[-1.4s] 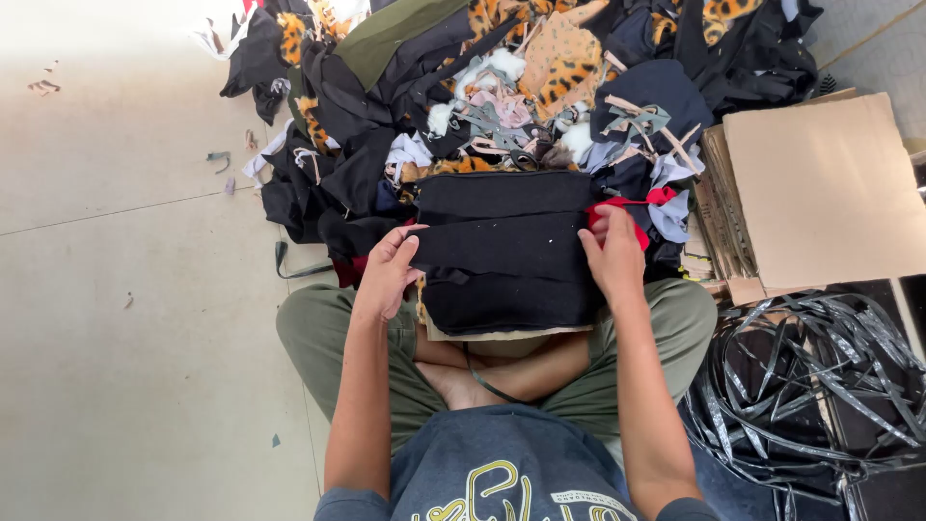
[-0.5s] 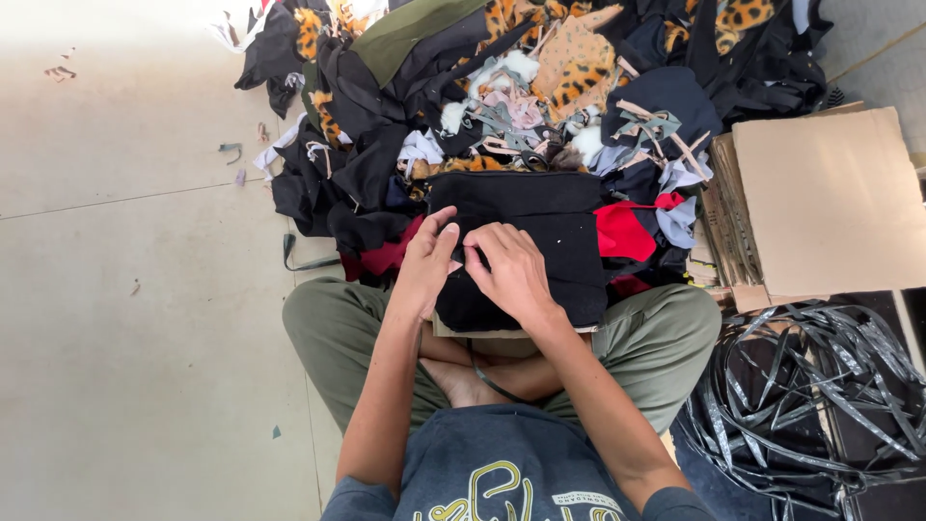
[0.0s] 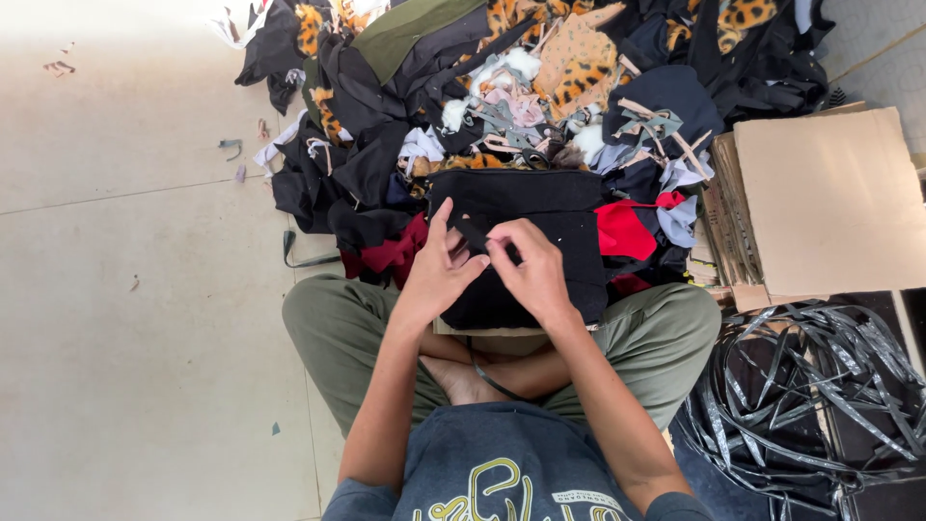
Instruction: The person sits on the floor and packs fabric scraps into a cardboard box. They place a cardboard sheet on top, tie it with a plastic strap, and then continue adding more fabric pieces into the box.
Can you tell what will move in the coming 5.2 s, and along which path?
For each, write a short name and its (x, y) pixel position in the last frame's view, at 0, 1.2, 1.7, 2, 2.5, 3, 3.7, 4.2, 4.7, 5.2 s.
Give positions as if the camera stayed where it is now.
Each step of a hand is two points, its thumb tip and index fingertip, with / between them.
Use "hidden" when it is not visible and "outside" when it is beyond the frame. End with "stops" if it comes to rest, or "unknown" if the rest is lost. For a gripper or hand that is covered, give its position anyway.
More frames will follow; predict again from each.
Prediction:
plain cardboard sheet: (836, 203) (836, 203) (836, 203) (836, 203) (836, 203) (836, 203) (836, 203) (836, 203) (807, 197) (724, 230)
folded black fabric piece: (518, 260) (502, 252) (510, 242) stops
left hand: (488, 262)/(450, 202) (433, 245)/(418, 224) (499, 227)/(481, 185) (489, 225)/(478, 183) (487, 225)/(477, 188) (487, 228)/(477, 189) (490, 225)/(480, 186) (705, 211)/(701, 188) (766, 206)/(738, 167) (664, 196)/(658, 172)
right hand: (490, 242)/(489, 239) (555, 216)/(548, 191) (516, 220)/(531, 180) (509, 218)/(525, 175) (509, 222)/(524, 183) (509, 222)/(524, 185) (511, 220)/(527, 180) (740, 202)/(768, 183) (879, 220)/(915, 219) (812, 232)/(800, 240)

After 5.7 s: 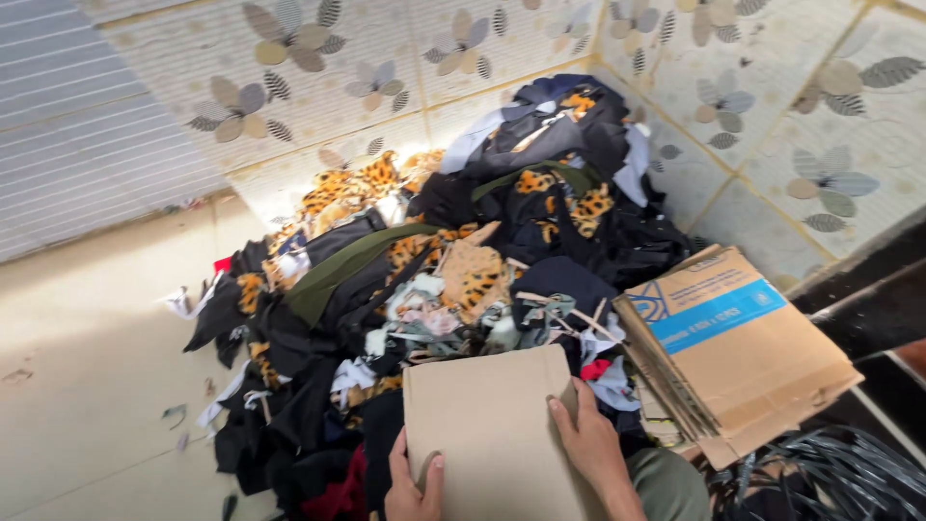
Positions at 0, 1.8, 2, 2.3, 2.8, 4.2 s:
plain cardboard sheet: (495, 449) (462, 471) stops
dark plastic strap: hidden hidden outside outside (426, 448) (463, 406)
left hand: (435, 457)/(404, 429) (434, 473)/(465, 440) (441, 471)/(466, 441) (455, 493)/(470, 446) (471, 498)/(475, 468) (472, 492)/(477, 452)

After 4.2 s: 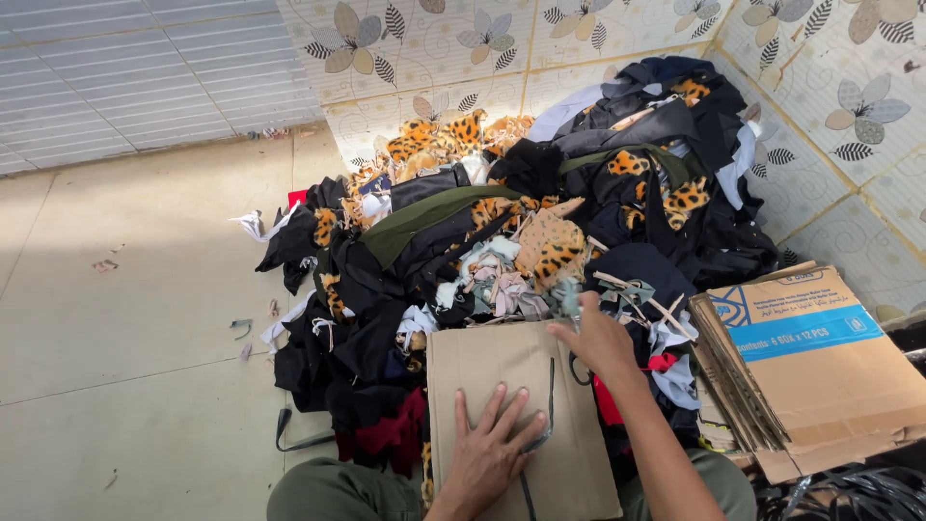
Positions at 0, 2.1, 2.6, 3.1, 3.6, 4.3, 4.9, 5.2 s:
black-handled scissors: (582, 344) (792, 393) (811, 390) stops
right hand: (551, 325)/(578, 306) (785, 374)/(786, 354) (610, 328)/(599, 316) (522, 337)/(526, 341) (501, 313)/(502, 317) (512, 324)/(494, 322) (522, 291)/(531, 299) (511, 348)/(501, 350)

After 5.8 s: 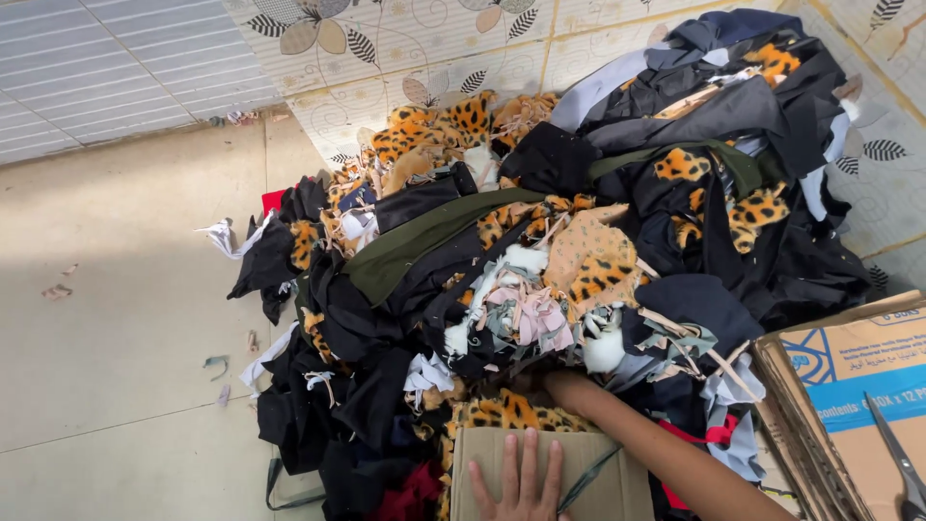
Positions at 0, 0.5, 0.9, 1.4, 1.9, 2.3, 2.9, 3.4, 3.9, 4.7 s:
left hand: (575, 499)/(556, 438) (546, 454)/(545, 396) (554, 434)/(544, 392) (548, 448)/(536, 415) (551, 447)/(537, 417) (557, 457)/(541, 427) (561, 471)/(541, 433) (564, 475)/(546, 441) (559, 467)/(545, 435) (596, 478)/(570, 473)
right hand: (542, 385)/(537, 374) (518, 387)/(515, 389) (531, 396)/(516, 398) (541, 345)/(550, 332) (543, 346)/(551, 345) (544, 421)/(547, 427) (522, 412)/(516, 413) (478, 412)/(475, 412) (567, 383)/(558, 398) (613, 482)/(594, 491)

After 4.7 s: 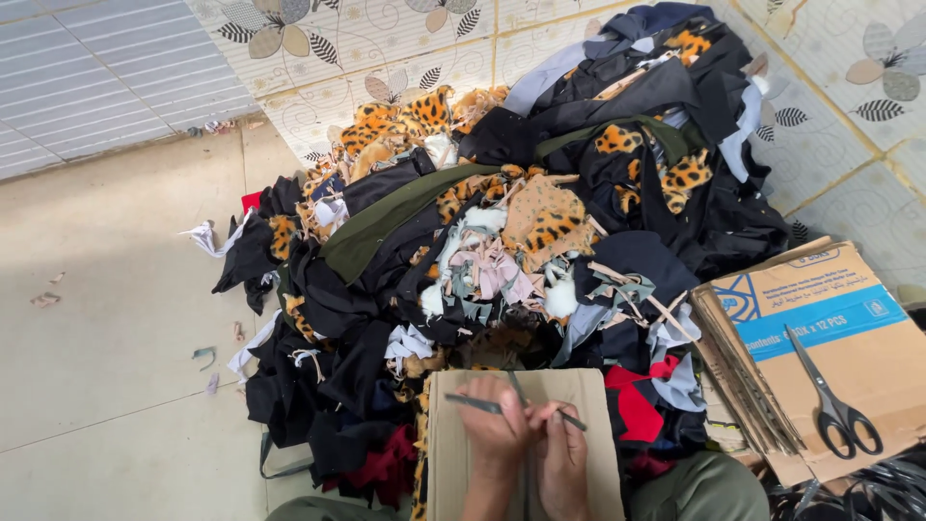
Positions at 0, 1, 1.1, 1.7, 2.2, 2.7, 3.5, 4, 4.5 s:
dark plastic strap: (518, 412) (512, 461) (503, 462) (501, 471) (517, 484) (519, 483) (525, 485) (537, 496) (540, 502)
left hand: (533, 399)/(517, 406) (536, 520)/(509, 487) (512, 496)/(507, 490) (518, 477)/(503, 456) (516, 457)/(518, 460) (520, 458)/(520, 425) (461, 469)/(474, 473) (530, 497)/(522, 507) (539, 500)/(530, 485)
right hand: (558, 413)/(542, 423) (513, 422)/(512, 447) (505, 425)/(503, 452) (523, 459)/(507, 455) (541, 459)/(517, 442) (522, 452)/(511, 456) (588, 456)/(575, 467) (578, 454)/(574, 466) (565, 480)/(561, 501)

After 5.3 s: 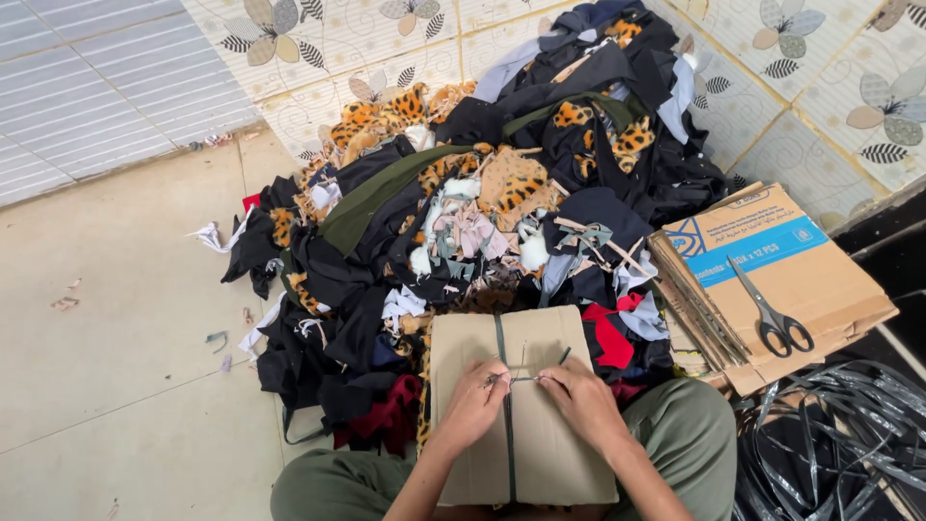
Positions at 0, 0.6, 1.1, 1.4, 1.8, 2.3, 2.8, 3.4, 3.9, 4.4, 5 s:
left hand: (506, 375)/(505, 389) (512, 386)/(509, 352) (501, 386)/(492, 356) (499, 382)/(482, 356) (507, 384)/(503, 392) (501, 380)/(504, 382) (502, 384)/(502, 388) (503, 383)/(505, 385) (501, 381)/(504, 379) (505, 392)/(511, 382) (507, 394)/(513, 390)
right hand: (541, 381)/(539, 383) (519, 382)/(523, 388) (515, 387)/(518, 387) (523, 386)/(522, 388) (521, 382)/(523, 388) (512, 387)/(509, 378) (516, 383)/(516, 383) (511, 378)/(504, 385) (517, 388)/(511, 381) (519, 383)/(514, 383) (524, 376)/(522, 381)

